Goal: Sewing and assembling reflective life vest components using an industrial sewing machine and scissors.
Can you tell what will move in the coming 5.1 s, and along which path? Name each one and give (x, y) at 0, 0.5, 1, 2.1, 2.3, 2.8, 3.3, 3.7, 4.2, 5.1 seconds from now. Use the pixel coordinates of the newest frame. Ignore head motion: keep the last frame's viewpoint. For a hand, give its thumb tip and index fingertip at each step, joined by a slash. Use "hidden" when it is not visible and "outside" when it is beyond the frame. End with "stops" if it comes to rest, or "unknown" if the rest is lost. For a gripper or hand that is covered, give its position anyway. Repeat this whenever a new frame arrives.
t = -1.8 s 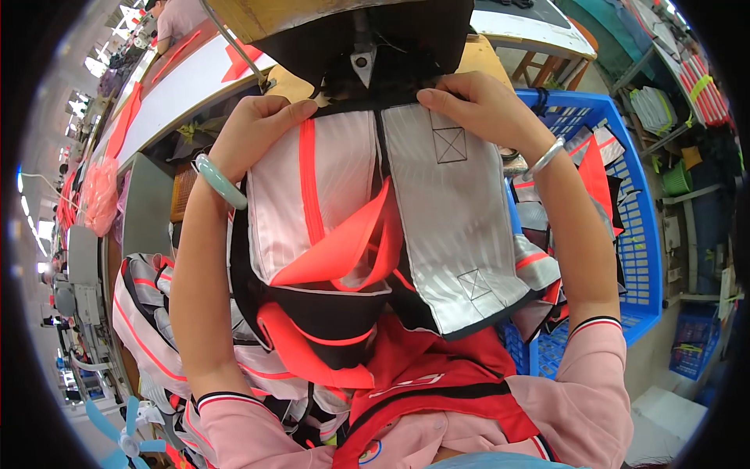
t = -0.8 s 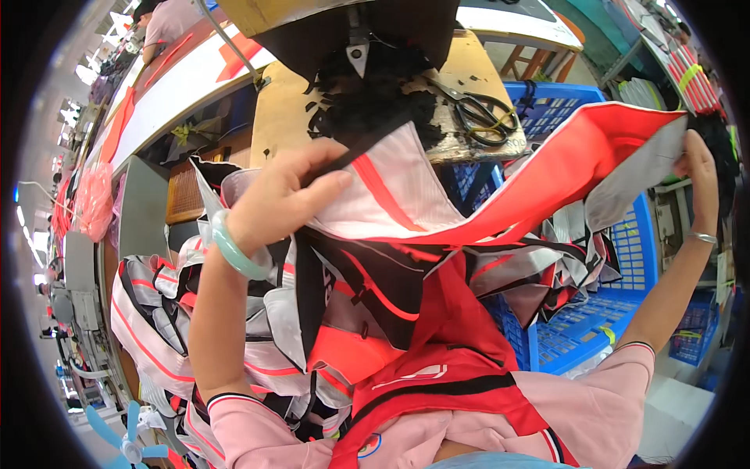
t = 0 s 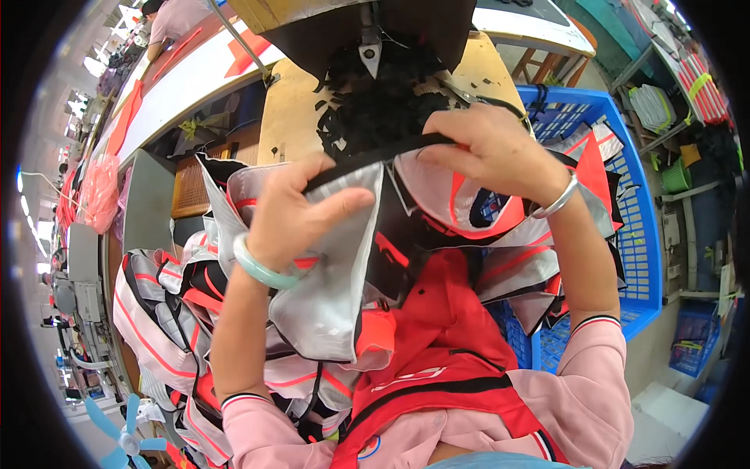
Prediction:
black-handled scissors: (475, 101) hidden hidden (484, 109) (481, 114) (468, 161) (421, 215) (433, 205) (484, 111) (497, 118)
silver and orange fabric panel: (469, 205) (460, 165) (460, 155) (598, 202) stops
silver and orange fabric panel: (330, 270) (307, 211) (298, 195) (343, 258) (337, 253) (345, 254) (346, 262) (343, 255) (338, 219) (407, 209)
left hand: (365, 196)/(339, 187) (352, 117)/(338, 110) (340, 104)/(322, 96) (365, 176)/(364, 163) (348, 170)/(349, 158) (369, 167)/(370, 156) (380, 172)/(378, 168) (367, 170)/(365, 166) (331, 120)/(331, 111) (416, 167)/(410, 157)
right hand: (429, 156)/(440, 144) (411, 96)/(426, 87) (407, 84)/(424, 78) (496, 120)/(506, 113) (503, 127)/(509, 122) (476, 196)/(480, 164) (410, 244)/(436, 197) (428, 225)/(450, 202) (491, 122)/(504, 112) (386, 238)/(383, 224)

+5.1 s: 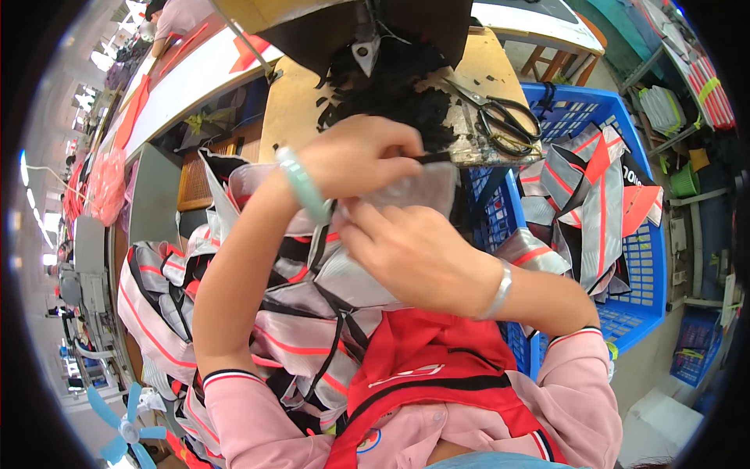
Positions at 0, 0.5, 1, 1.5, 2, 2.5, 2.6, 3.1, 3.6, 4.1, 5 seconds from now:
silver and orange fabric panel: (404, 205) (421, 269) (424, 263) (384, 256) (362, 192) (362, 186) (360, 187) (378, 198) (436, 297) (438, 275) (413, 304)
left hand: (415, 163)/(409, 153) (383, 241)/(386, 207) (371, 236)/(364, 216) (352, 181)/(355, 165) (343, 103)/(345, 107) (337, 82)/(341, 93) (338, 85)/(342, 96) (334, 111)/(337, 111) (458, 215)/(458, 209) (397, 335)/(406, 317) (241, 199)/(260, 177)
right hand: (382, 234)/(380, 219) (417, 226)/(419, 202) (421, 202)/(430, 190) (429, 156)/(440, 148) (400, 91)/(413, 96) (398, 74)/(410, 78) (399, 77)/(412, 81) (426, 102)/(429, 96) (431, 265)/(416, 252) (451, 239)/(454, 233) (494, 310)/(495, 293)

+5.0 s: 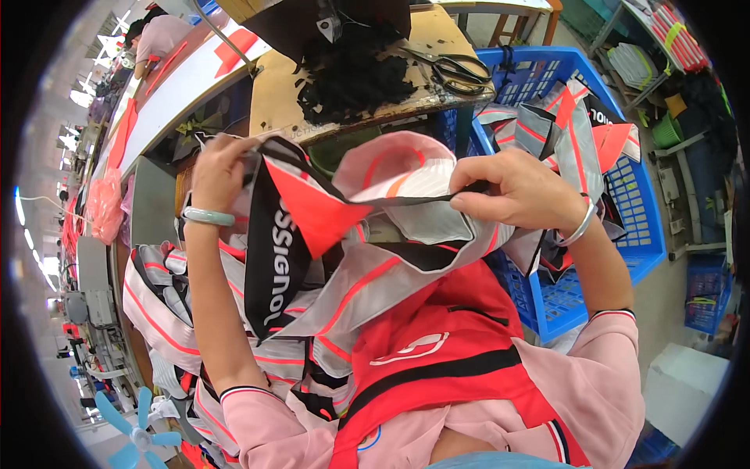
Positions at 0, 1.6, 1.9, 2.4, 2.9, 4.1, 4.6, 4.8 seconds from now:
silver and orange fabric panel: (393, 223) (384, 167) (384, 159) (378, 189) hidden hidden hidden hidden
silver and orange fabric panel: (287, 234) (307, 140) (304, 131) (319, 156) (423, 211) (441, 198) (413, 149) (413, 139)
left hand: (234, 163)/(250, 142) (315, 77)/(318, 78) (312, 64)/(316, 72) (312, 99)/(316, 107) (354, 215)/(350, 182) (331, 135)/(331, 125) (307, 82)/(307, 86) (306, 73)/(303, 75)
right hand: (465, 207)/(464, 196) (353, 56)/(361, 63) (347, 48)/(354, 55) (385, 87)/(389, 90) (442, 173)/(436, 169) (397, 99)/(404, 102) (358, 46)/(371, 52) (358, 37)/(368, 42)

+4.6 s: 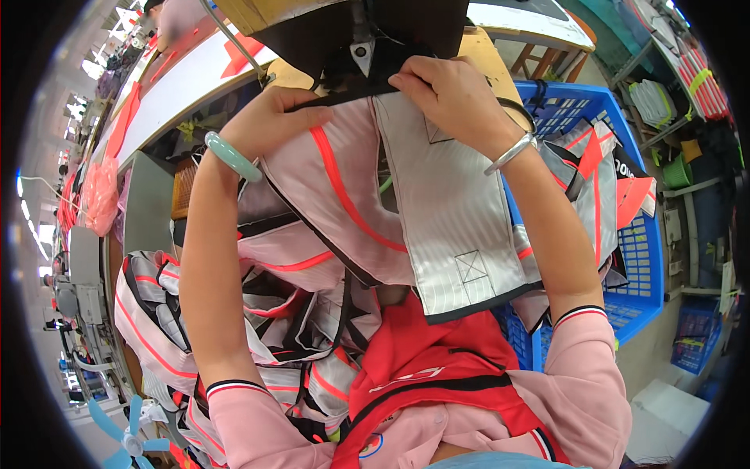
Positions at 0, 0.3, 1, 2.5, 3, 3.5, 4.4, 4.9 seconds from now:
silver and orange fabric panel: (445, 217) (445, 202) (439, 281) (481, 272) (457, 227) (437, 197) (544, 192) (588, 191)
silver and orange fabric panel: hidden hidden hidden (341, 342) (332, 224) (319, 198) (325, 233) (347, 218)
left hand: (328, 117)/(326, 117) (328, 104)/(322, 102) (417, 209)/(416, 195) (381, 263)/(363, 249) (322, 114)/(317, 138) (310, 82)/(314, 102) (316, 156)/(321, 141) (339, 135)/(340, 127)
right hand: (397, 81)/(410, 88) (397, 67)/(408, 74) (464, 235)/(456, 192) (470, 219)/(482, 208) (414, 100)/(432, 113) (394, 76)/(406, 85) unknown

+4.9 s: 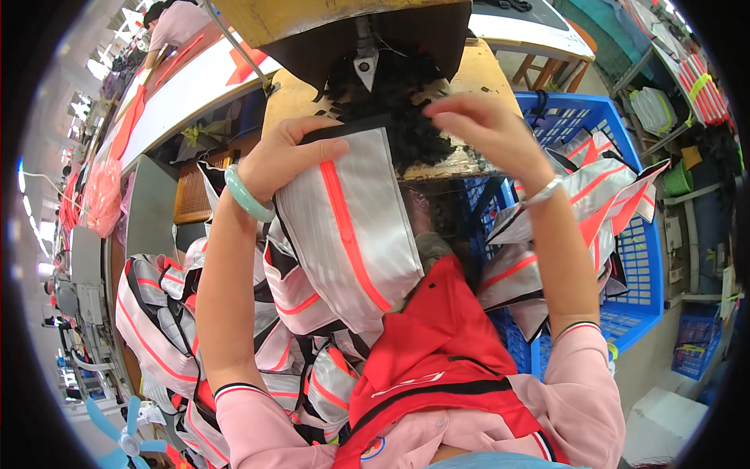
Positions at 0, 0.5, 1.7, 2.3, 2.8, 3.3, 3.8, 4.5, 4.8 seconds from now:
silver and orange fabric panel: (349, 229) (349, 220) (365, 219) (434, 251) (417, 208) (417, 190) (457, 239) (445, 243) (435, 204)
silver and orange fabric panel: hidden hidden hidden hidden hidden hidden (360, 302) (340, 237) (325, 211)
left hand: (342, 148)/(343, 139) (340, 137)/(346, 131) (332, 141)/(342, 135) (354, 202)/(353, 194) (337, 127)/(336, 122) (322, 109)/(320, 106) (431, 220)/(424, 225) (340, 162)/(328, 160) (331, 114)/(331, 120)
right hand: (448, 116)/(439, 111) (387, 108)/(389, 114) (415, 126)/(415, 108) (422, 175)/(430, 164) (408, 105)/(415, 105) (417, 91)/(421, 89) (401, 275)/(404, 262) (424, 135)/(436, 136) (401, 96)/(417, 100)

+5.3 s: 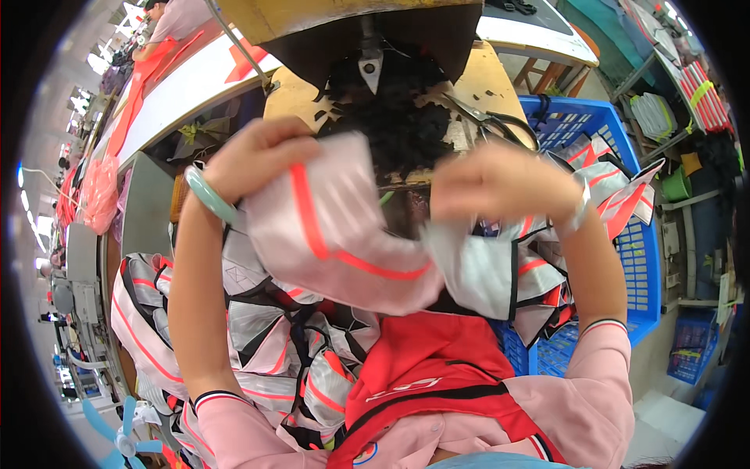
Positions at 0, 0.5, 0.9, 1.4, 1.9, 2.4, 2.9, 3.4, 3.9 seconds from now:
silver and orange fabric panel: (475, 270) (446, 274) (442, 234) (435, 198) (438, 238) hidden hidden hidden hidden
silver and orange fabric panel: (328, 234) (375, 268) (337, 219) (334, 166) (333, 197) (447, 275) (444, 227) (441, 202) (541, 310)
left hand: (310, 151)/(312, 150) (392, 228)/(401, 190) (353, 177)/(351, 170) (343, 109)/(338, 109) (339, 136)/(339, 134) (357, 176)/(362, 167) (359, 117)/(359, 121) (348, 86)/(351, 90) (360, 247)/(363, 261)
right hand: (434, 185)/(430, 177) (431, 227)/(436, 186) (429, 162)/(448, 150) (415, 100)/(433, 99) (437, 148)/(448, 152) (469, 177)/(479, 206) (475, 137)/(477, 160) (471, 107)/(475, 136) (666, 246)/(658, 236)

